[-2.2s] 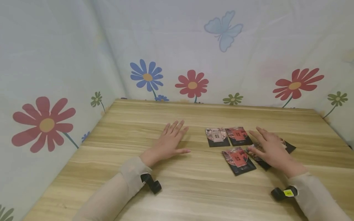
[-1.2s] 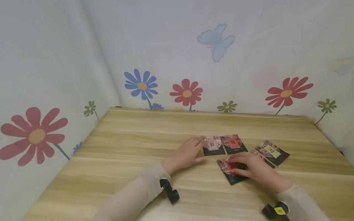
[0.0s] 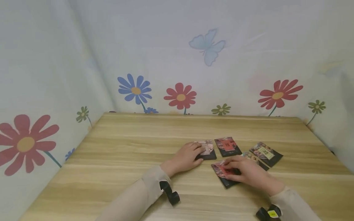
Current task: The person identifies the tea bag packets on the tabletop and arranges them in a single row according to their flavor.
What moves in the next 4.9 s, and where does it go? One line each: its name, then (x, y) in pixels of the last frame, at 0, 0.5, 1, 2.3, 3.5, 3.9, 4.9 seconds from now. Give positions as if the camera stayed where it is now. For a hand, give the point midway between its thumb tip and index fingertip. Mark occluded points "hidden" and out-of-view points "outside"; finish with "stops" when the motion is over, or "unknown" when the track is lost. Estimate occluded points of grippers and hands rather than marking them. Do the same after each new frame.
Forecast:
pink and black tea packet: (204, 150) (201, 152) (196, 155) hidden (182, 168) stops
red and black tea packet: (228, 173) (227, 173) (227, 173) (227, 173) (227, 173) (225, 172) (218, 169)
left hand: (200, 153) (197, 155) (192, 158) unknown
right hand: (220, 171) (220, 171) (220, 171) (220, 171) (220, 171) (219, 172) (209, 168)

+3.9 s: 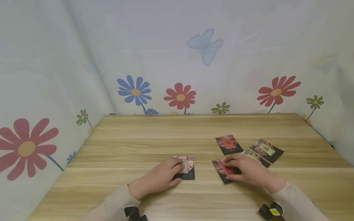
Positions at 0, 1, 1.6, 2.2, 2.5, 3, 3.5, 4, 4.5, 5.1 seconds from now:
red and black tea packet: (227, 169) (220, 167) (211, 166) (206, 166) stops
right hand: (221, 169) (211, 166) (203, 166) (198, 166) (195, 165) (195, 163) (210, 149) (220, 145) (219, 146) (214, 147)

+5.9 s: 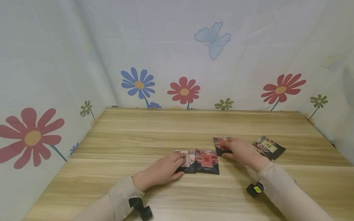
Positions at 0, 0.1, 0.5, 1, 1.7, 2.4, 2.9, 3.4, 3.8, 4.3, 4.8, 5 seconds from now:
red and black tea packet: (225, 146) (226, 147) (226, 149) (228, 152) (229, 157) (230, 161) stops
right hand: (216, 148) (217, 148) (217, 151) (219, 154) (221, 160) (221, 165) (221, 166) (229, 158) (238, 154) (244, 158) stops

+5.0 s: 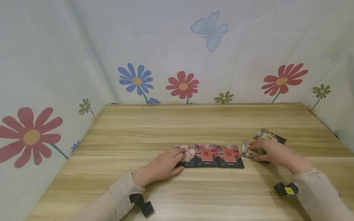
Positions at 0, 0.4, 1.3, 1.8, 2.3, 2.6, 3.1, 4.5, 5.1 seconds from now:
right hand: (244, 153) (244, 152) (244, 152) (244, 155) (244, 156) (243, 156) (242, 156) (250, 140) (258, 139)

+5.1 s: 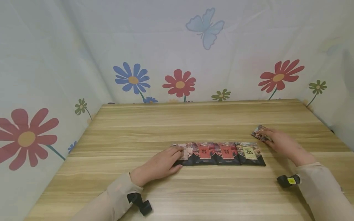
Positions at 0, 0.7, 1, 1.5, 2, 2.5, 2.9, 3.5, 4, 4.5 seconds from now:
yellow and black tea packet: (267, 136) (266, 136) (267, 137) (268, 139) (269, 141) (270, 144) (271, 146) (272, 149) (273, 152) (273, 153)
right hand: (256, 136) (257, 138) (258, 138) (258, 139) (258, 140) (259, 143) (260, 145) (260, 148) (260, 151) (260, 151)

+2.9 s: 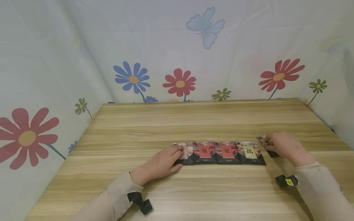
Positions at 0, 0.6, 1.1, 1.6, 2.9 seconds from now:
yellow and black tea packet: (271, 145) (272, 149) (273, 151) stops

